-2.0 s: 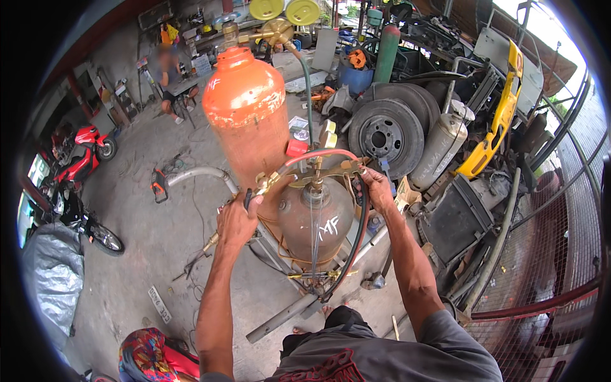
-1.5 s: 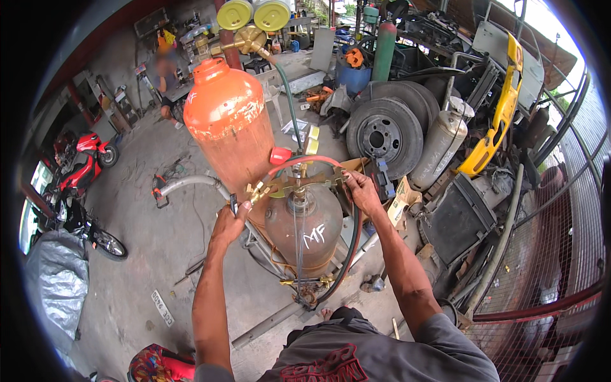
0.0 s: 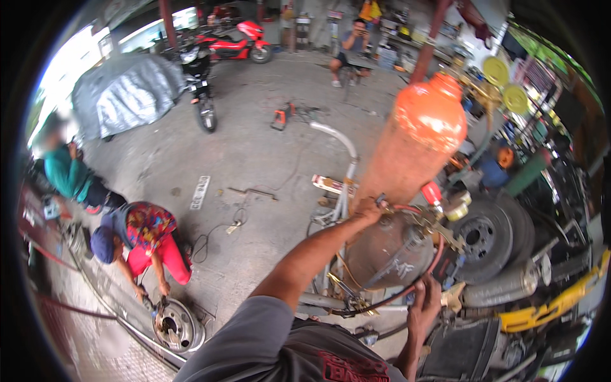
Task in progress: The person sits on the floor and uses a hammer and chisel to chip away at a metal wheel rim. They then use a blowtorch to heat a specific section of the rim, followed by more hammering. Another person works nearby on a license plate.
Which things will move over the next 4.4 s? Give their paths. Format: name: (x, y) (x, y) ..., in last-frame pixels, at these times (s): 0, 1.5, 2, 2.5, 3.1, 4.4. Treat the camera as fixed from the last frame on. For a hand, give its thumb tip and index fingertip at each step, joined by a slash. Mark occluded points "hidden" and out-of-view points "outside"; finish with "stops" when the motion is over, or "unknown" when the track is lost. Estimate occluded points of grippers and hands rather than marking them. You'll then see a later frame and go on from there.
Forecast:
brass cutting torch: (385, 207) (366, 212) stops
small black lighter: (380, 200) (226, 302) (232, 341) (209, 315) (230, 310) (257, 315)
left hand: (386, 202)/(375, 205) (232, 306)/(225, 311) (241, 342)/(243, 348) (222, 314)/(223, 320) (238, 313)/(238, 318) (263, 325)/(264, 324)
right hand: (422, 285)/(425, 276) (439, 233)/(444, 224) (432, 234)/(440, 233) (442, 234)/(436, 237) (443, 239)/(438, 231) (456, 232)/(455, 235)

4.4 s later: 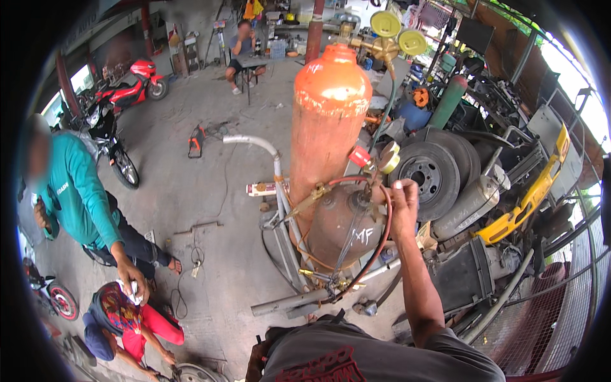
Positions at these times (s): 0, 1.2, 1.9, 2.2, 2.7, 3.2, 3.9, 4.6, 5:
small black lighter: (259, 339) outside outside outside (252, 378) (226, 362) (154, 310) (218, 376) outside
white cigarette: hidden hidden (136, 314) (136, 314) (136, 314) (136, 314) (133, 298) outside outside
left hand: (269, 345)/(270, 344) (287, 381)/outside outside outside (258, 381)/outside (230, 362)/(236, 367) (151, 309)/(144, 297) (227, 379)/(220, 371) outside
right hand: (396, 182)/(396, 185) (340, 15)/(338, 7) (308, 322)/(313, 320) (293, 337)/(299, 330) (235, 337)/(235, 329) (242, 312)/(244, 306) (295, 327)/(298, 325) (266, 327)/(275, 321) (250, 337)/(253, 326)

